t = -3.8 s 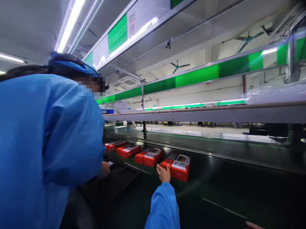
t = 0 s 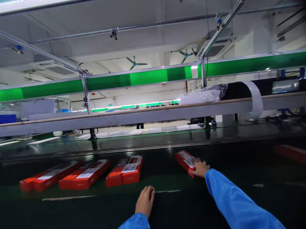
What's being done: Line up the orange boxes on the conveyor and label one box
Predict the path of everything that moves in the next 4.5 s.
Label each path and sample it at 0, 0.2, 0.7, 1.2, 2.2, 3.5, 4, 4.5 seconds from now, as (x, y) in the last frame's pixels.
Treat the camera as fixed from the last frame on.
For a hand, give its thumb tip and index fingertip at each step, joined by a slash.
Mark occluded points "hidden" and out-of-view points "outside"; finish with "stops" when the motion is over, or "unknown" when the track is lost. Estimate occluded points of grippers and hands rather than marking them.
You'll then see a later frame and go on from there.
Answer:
orange box with white label: (186, 162) (191, 162) (186, 169) (177, 180) stops
orange box with white label: (132, 169) (132, 169) (132, 169) (132, 169) hidden hidden hidden (157, 168)
left hand: (151, 191)/(154, 192) (151, 191)/(154, 192) (153, 193)/(155, 192) (132, 188)/(126, 182) unknown

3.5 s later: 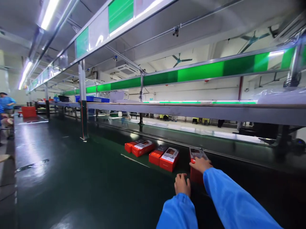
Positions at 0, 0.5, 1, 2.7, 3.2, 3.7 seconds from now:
orange box with white label: hidden hidden (207, 167) (223, 176) (241, 177) (289, 189)
left hand: (186, 180)/(185, 175) (190, 182)/(190, 179) (190, 182)/(191, 180) (193, 182)/(194, 181) stops

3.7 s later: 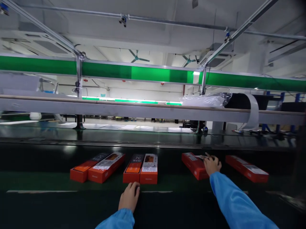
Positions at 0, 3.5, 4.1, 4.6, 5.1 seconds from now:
orange box with white label: (107, 167) (107, 167) (158, 165) (166, 166) (152, 164)
orange box base with dark top: (89, 167) (129, 168) (136, 168) (148, 168) (153, 176)
left hand: (136, 188)/(139, 188) (123, 181)/(117, 175) (122, 180)/(116, 171) (137, 182)/(138, 172) (137, 186)/(140, 178)

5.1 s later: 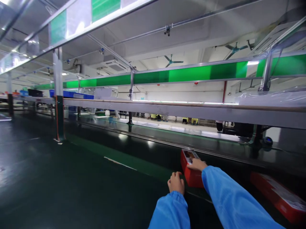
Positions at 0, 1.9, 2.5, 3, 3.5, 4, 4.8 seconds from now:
orange box with white label: (192, 166) outside hidden hidden hidden hidden hidden
left hand: (181, 182)/(182, 175) outside outside outside outside outside outside
right hand: (188, 166)/(190, 159) outside outside outside outside outside outside

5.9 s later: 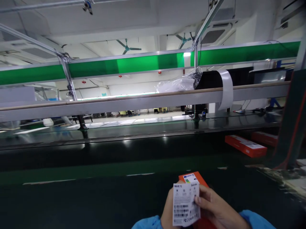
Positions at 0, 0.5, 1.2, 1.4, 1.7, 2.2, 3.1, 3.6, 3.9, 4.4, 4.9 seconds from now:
orange box with white label: (200, 194) (200, 197) (215, 227) outside outside outside outside outside outside outside outside
white barcode label: (186, 204) (183, 206) (241, 224) (274, 206) outside outside outside outside outside outside outside
left hand: (197, 192)/(191, 197) (190, 191)/(184, 193) (188, 186)/(185, 188) (188, 189)/(184, 191) (188, 190)/(185, 192) (189, 192)/(186, 192) (189, 191)/(185, 192) (189, 190)/(185, 191) (189, 190)/(184, 191) (189, 192)/(186, 193) (189, 191)/(187, 193)
right hand: (194, 198)/(187, 193) (188, 205)/(180, 197) (243, 215)/(232, 209) (270, 203)/(260, 187) outside outside outside outside outside outside outside

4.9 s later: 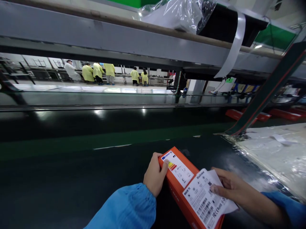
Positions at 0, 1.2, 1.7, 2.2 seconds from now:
left hand: (167, 159)/(163, 159) (188, 204)/(196, 195) unknown
right hand: (209, 189)/(205, 186) (205, 191)/(207, 187) (212, 169)/(219, 178) (238, 177)/(211, 175)

